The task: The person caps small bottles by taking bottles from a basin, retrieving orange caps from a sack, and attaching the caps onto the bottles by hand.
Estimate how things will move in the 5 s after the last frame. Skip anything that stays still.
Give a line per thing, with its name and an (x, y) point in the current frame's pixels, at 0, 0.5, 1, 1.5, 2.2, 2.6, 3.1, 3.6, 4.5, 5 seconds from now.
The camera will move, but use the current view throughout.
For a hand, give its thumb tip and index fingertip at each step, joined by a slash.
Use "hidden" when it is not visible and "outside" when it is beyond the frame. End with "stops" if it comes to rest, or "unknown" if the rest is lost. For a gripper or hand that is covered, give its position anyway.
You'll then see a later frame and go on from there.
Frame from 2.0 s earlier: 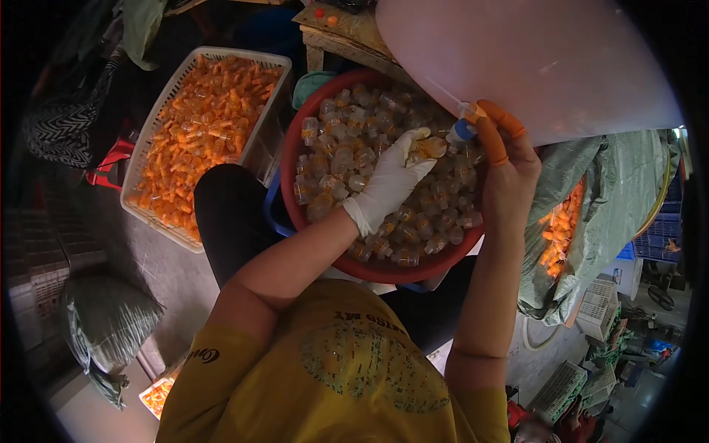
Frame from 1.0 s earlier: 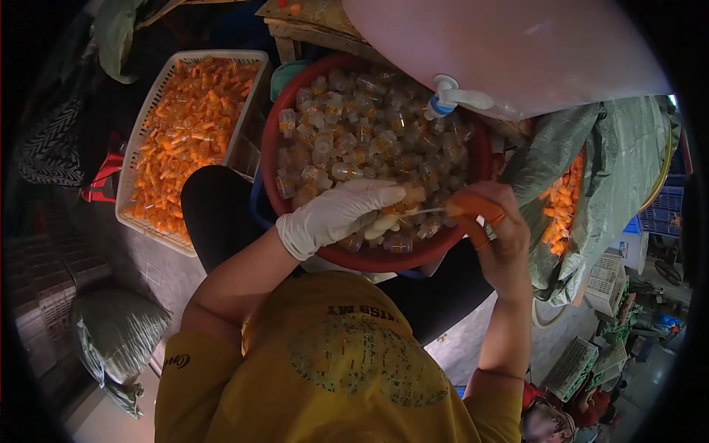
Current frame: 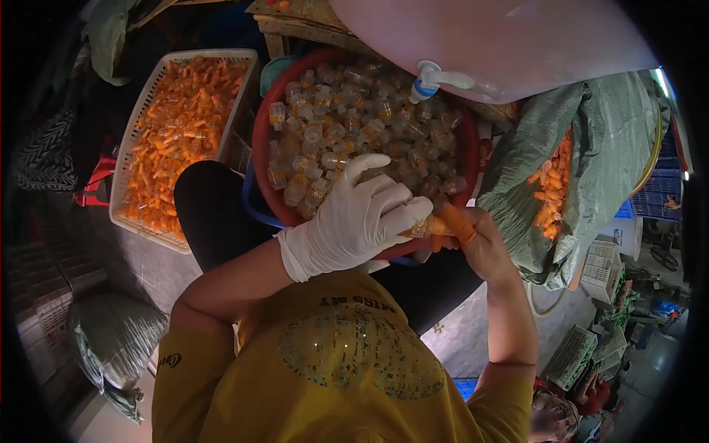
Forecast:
small clear bottle: hidden hidden hidden hidden (366, 126) (391, 114) (391, 112) (386, 125) (415, 220) (209, 99)
orange cap with tube: hidden hidden hidden (562, 188) (505, 130) (447, 49) (432, 65) (422, 131) (436, 218) (228, 78)
white tap lever: (452, 80) (452, 80) (452, 80) (452, 80) (452, 80) (446, 80) (437, 80) (453, 80) stops
left hand: (410, 233)/(421, 204) (387, 244)/(412, 205) (235, 106)/(224, 77) (338, 142)/(342, 128) (377, 137)/(374, 122) (392, 126)/(394, 105) (394, 125)/(396, 102) (396, 137)/(389, 123) (400, 218)/(422, 204) (240, 102)/(207, 78)
right hand: (433, 241)/(431, 227) (427, 232)/(418, 232) (550, 200)/(549, 193) (555, 188)/(563, 188) (504, 141)/(514, 120) (441, 66)/(447, 36) (434, 75)/(437, 55) (431, 147)/(426, 124) (433, 205)/(419, 220) (542, 200)/(542, 192)

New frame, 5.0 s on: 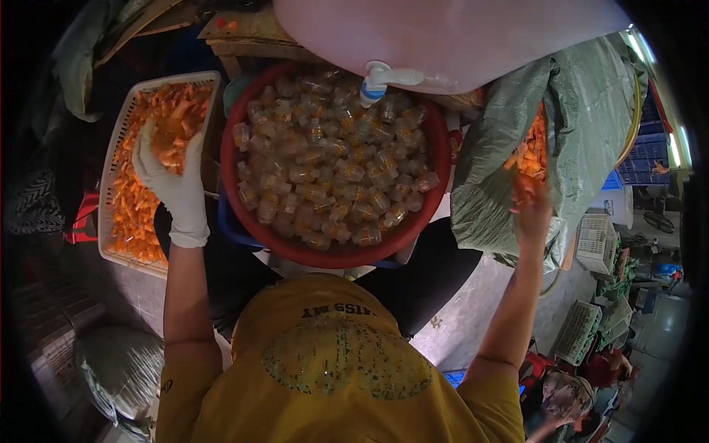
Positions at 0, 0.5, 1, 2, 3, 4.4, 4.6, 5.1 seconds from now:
small clear bottle: hidden hidden (342, 125) (350, 121) (366, 214) hidden hidden hidden
orange cap with tube: hidden hidden (416, 122) (362, 72) (396, 201) hidden hidden hidden
white tap lever: (401, 76) (401, 76) (401, 76) (382, 85) (400, 77) stops
left hand: (196, 134)/(161, 116) (330, 149)/(330, 131) (358, 141)/(352, 114) (360, 134)/(349, 106) (365, 193)/(381, 224) (243, 137)/(216, 109) (329, 168)/(331, 147) (337, 158)/(328, 133)
right hand: (519, 186)/(519, 177) (523, 202)/(533, 202) (420, 139)/(420, 106) (364, 85)/(362, 62) (401, 214)/(395, 195) (528, 166)/(532, 163) (516, 161)/(526, 164) (557, 195)/(561, 185)

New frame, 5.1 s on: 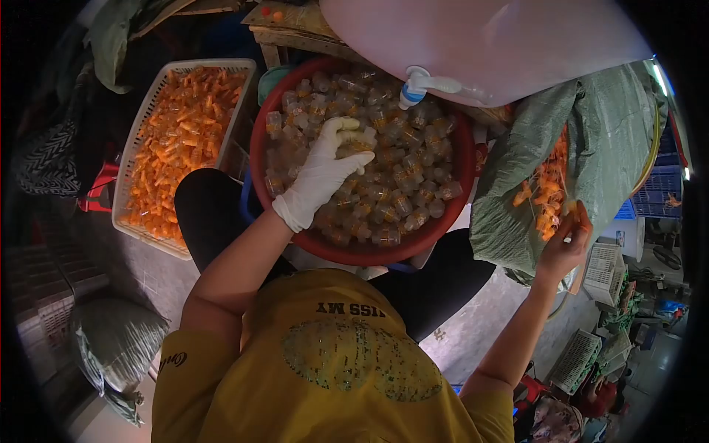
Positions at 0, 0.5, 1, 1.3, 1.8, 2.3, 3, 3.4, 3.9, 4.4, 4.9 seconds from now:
small clear bottle: (358, 142) (383, 121) (387, 120) (385, 122) (384, 175) (396, 218) (396, 219) (322, 175) hidden hidden hidden
orange cap with tube: (573, 209) (434, 50) (425, 67) (445, 88) (431, 185) (425, 213) (430, 226) (355, 166) hidden hidden hidden
orange cap with tube: hidden hidden hidden hidden hidden hidden hidden hidden (520, 214) (476, 140) (423, 72)
white tap lever: (440, 84) (440, 84) (426, 82) (440, 84) (440, 84) (440, 84) (440, 84) (440, 84) (440, 84) (440, 84) (425, 84)
left hand: (370, 154)/(363, 130) (390, 137)/(382, 102) (393, 136)/(386, 101) (395, 134)/(388, 112) (378, 164)/(395, 179) (397, 193)/(412, 224) (406, 241)/(406, 220) (336, 185)/(327, 148) (414, 172)/(425, 154) (391, 136)/(388, 114) (393, 135)/(386, 107)
right hand: (574, 215)/(578, 205) (437, 68)/(440, 42) (430, 77)/(429, 58) (444, 109)/(455, 75) (438, 197)/(431, 181) (437, 221)/(431, 202) (421, 241)/(422, 226) (450, 212)/(447, 196) (513, 221)/(514, 206) (475, 153)/(480, 128) (421, 84)/(422, 64)

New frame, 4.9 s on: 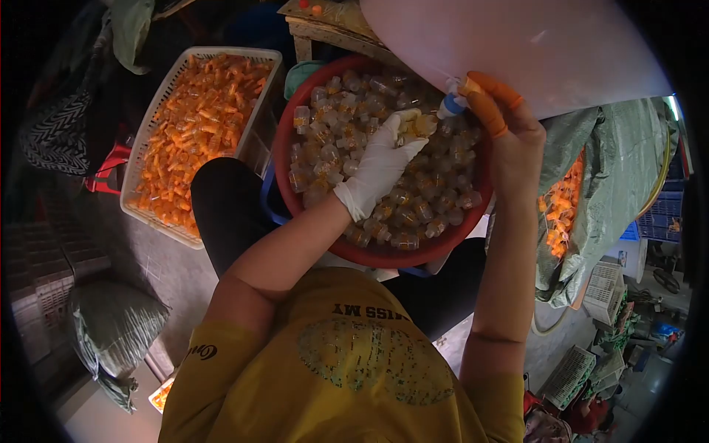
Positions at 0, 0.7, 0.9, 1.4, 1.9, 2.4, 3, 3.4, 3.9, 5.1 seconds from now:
small clear bottle: (419, 127) (410, 144) (408, 178) (434, 215) (294, 122) hidden hidden hidden hidden hidden
orange cap with tube: (471, 87) (460, 158) (491, 177) (468, 215) (317, 105) hidden hidden hidden hidden hidden
small clear bottle: hidden hidden hidden hidden hidden hidden (417, 133) (420, 126) (421, 126) (424, 204)
orange cap with tube: hidden hidden hidden hidden hidden hidden (510, 145) (484, 86) (492, 89) (502, 202)
white tap lever: (465, 97) (480, 100) (480, 100) (480, 100) (480, 100) (480, 100) (480, 100) (469, 97) (471, 97) (480, 99)
left hand: (427, 142)/(421, 114) (421, 153)/(417, 143) (410, 175)/(412, 181) (445, 227)/(446, 205) (323, 137)/(299, 106) (414, 194)/(428, 177) (424, 146)/(423, 122) (427, 143)/(425, 113) (432, 141)/(426, 113) (426, 181)/(435, 211)
right hand: (469, 99)/(470, 80) (469, 166)/(470, 146) (490, 188)/(490, 173) (464, 218)/(462, 208) (541, 194)/(518, 192) (541, 207)/(548, 200) (513, 155)/(526, 132) (477, 94)/(480, 74) (487, 97)/(493, 74) (496, 217)/(501, 194)

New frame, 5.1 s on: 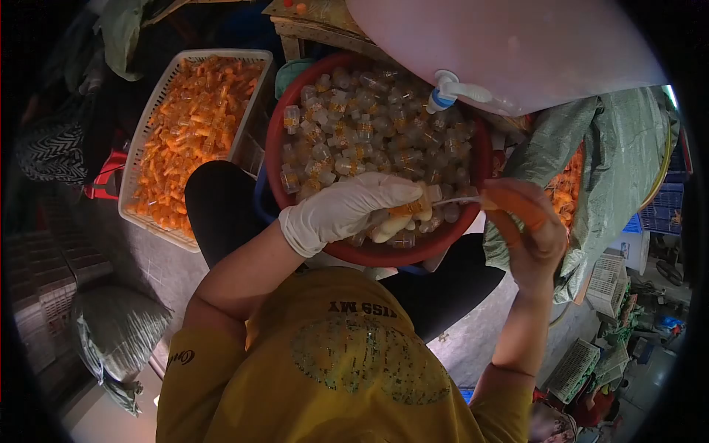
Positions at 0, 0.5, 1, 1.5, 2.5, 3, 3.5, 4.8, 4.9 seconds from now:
small clear bottle: (413, 203) (425, 238) (403, 219) hidden hidden hidden hidden hidden hidden
orange cap with tube: (494, 199) (460, 232) (427, 221) hidden hidden hidden hidden hidden hidden
small clear bottle: hidden hidden hidden hidden (409, 121) (412, 121) (397, 169) hidden hidden
orange cap with tube: hidden hidden hidden hidden (451, 81) (473, 79) (477, 163) hidden hidden
white tap lever: (470, 91) (470, 91) (470, 91) (470, 91) (454, 91) (462, 90) (469, 90) stops
left hand: (414, 179)/(425, 210) (440, 235)/(439, 251) (396, 226)/(412, 198) (409, 165)/(405, 148) (417, 134)/(414, 109) (422, 135)/(416, 107) (403, 167)/(409, 172) (386, 197)/(400, 183) (404, 210)/(420, 199)
right hand: (489, 215)/(493, 192) (459, 243)/(461, 225) (456, 208)/(432, 230) (547, 204)/(545, 190) (452, 91)/(454, 71) (475, 89)/(476, 66) (480, 177)/(481, 156) (554, 211)/(558, 199) (556, 211)/(559, 200)

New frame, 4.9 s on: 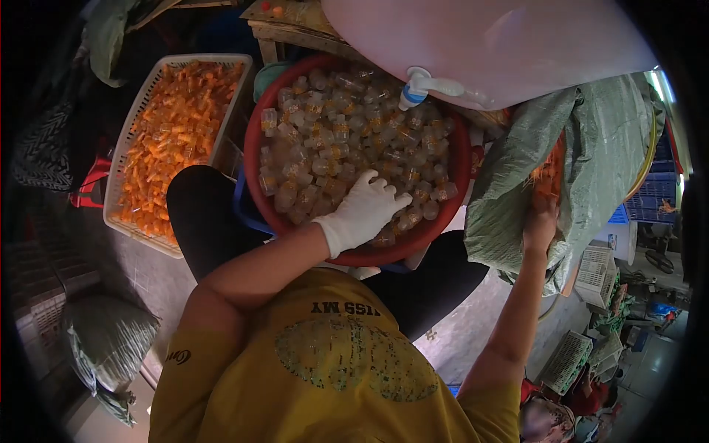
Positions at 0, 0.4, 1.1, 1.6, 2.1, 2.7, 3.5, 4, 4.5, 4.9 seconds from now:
small clear bottle: hidden (366, 142) (385, 119) (387, 119) (375, 180) (397, 225) (204, 106) hidden hidden hidden
orange cap with tube: hidden (572, 190) (421, 72) (431, 72) (442, 170) (429, 218) (227, 89) hidden hidden hidden
orange cap with tube: hidden hidden hidden hidden hidden hidden hidden hidden (499, 127) (415, 75)
white tap lever: (442, 85) (442, 85) (426, 86) (427, 85) (441, 86) (441, 86) (441, 86) (441, 86) (441, 86) (420, 87)
left hand: (382, 209)/(398, 197) (378, 152)/(371, 132) (391, 135)/(385, 106) (396, 134)/(389, 106) (375, 167)/(391, 175) (404, 203)/(415, 230) (236, 112)/(199, 85) (324, 146)/(320, 127) (386, 142)/(386, 116) (392, 135)/(387, 104)
right hand: (538, 204)/(540, 194) (573, 193)/(579, 187) (426, 82)/(424, 65) (429, 88)/(436, 62) (445, 185)/(443, 164) (433, 236)/(432, 212) (534, 195)/(531, 190) (539, 210)/(547, 202) (503, 142)/(514, 119) (417, 83)/(425, 62)

